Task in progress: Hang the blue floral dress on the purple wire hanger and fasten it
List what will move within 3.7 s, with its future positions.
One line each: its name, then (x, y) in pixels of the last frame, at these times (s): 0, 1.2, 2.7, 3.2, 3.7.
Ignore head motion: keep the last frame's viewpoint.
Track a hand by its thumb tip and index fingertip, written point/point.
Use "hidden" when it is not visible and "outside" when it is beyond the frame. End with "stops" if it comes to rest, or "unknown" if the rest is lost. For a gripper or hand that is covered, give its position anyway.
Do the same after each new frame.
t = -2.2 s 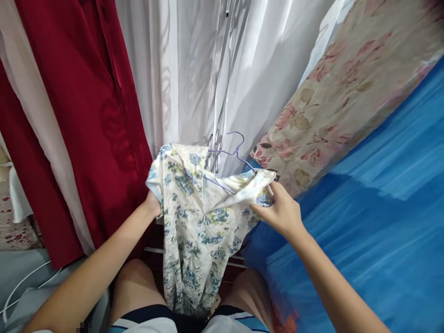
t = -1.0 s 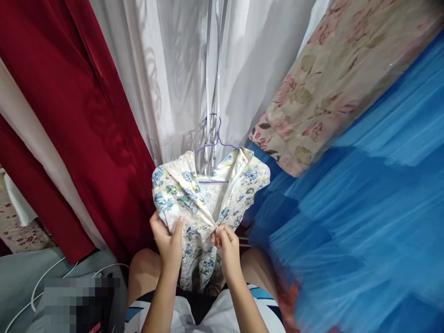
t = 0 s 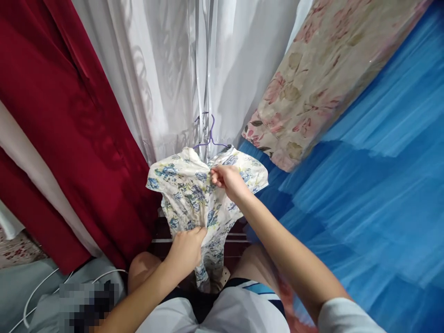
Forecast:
blue floral dress: (205, 205) (212, 199) hidden (224, 271) (203, 235)
left hand: (198, 242)/(206, 238) (203, 154)/(204, 159) (223, 232)/(235, 224) (180, 292)/(188, 284) (163, 210)/(161, 206)
right hand: (214, 168)/(213, 174) (218, 173)/(220, 180) unknown

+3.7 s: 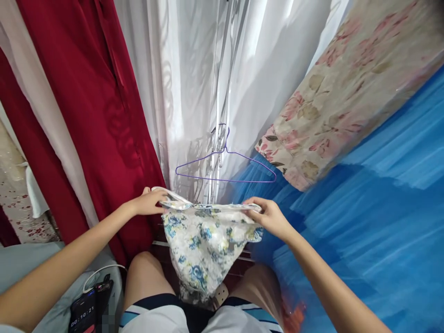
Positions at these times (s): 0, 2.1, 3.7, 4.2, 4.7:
blue floral dress: (207, 242) (214, 217) hidden hidden (201, 223)
purple wire hanger: (225, 166) (225, 166) hidden hidden (214, 165)
left hand: (171, 212)/(169, 208) (180, 165)/(183, 165) unknown
right hand: (246, 212)/(241, 207) (283, 178)/(258, 178) (251, 286)/(224, 285) (235, 274)/(220, 277) (210, 241)/(212, 254)

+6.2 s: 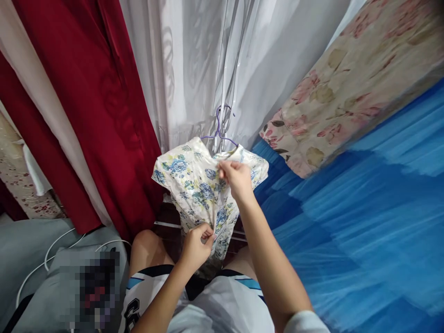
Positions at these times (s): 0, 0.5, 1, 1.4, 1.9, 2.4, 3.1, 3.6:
blue floral dress: (206, 196) (206, 200) (206, 190) (213, 205) (217, 225) (232, 235) (207, 206) (206, 184)
left hand: (213, 236)/(213, 240) (206, 169)/(208, 154) (165, 127)/(169, 132) (180, 170)/(180, 173) (227, 181)/(227, 185) (230, 229)/(231, 223) (176, 187)/(168, 186) (175, 136)/(179, 129)
right hand: (220, 161)/(219, 172) (221, 149)/(219, 159) (208, 174)/(211, 181) (219, 188)/(221, 195) (217, 221)/(214, 208) (249, 199)/(253, 205) (236, 155)/(233, 154) (235, 154)/(231, 157)

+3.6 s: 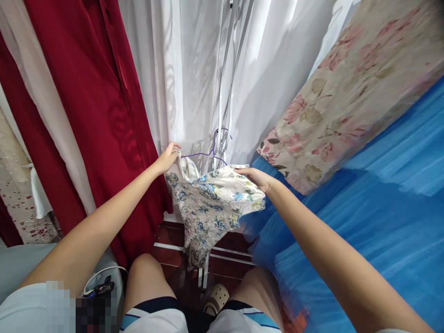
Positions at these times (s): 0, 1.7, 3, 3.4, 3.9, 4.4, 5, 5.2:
blue floral dress: (207, 203) (211, 216) (215, 223) (227, 217) (229, 217) (224, 216) (222, 224) (221, 217)
purple wire hanger: (211, 162) (241, 168) (228, 169) stops
right hand: (234, 173)/(230, 176) (269, 198)/(276, 182) (227, 235)/(228, 246) (225, 238)/(225, 247) (230, 236)/(229, 244) (234, 181)/(237, 189) (230, 188)/(232, 194) (227, 192)/(229, 198)

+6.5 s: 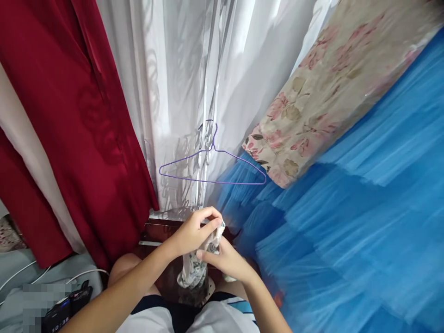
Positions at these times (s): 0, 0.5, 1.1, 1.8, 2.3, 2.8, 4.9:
blue floral dress: (200, 264) (216, 278) (189, 218) (201, 217) (213, 219) (198, 217) hidden
left hand: (220, 219)/(220, 225) (205, 274)/(203, 272) (153, 185)/(159, 178) (187, 165)/(184, 166) (178, 155)/(179, 159) (157, 166)/(156, 166) unknown
right hand: (201, 253)/(199, 239) (222, 241)/(220, 249) (219, 180)/(220, 180) (244, 187)/(250, 175) unknown

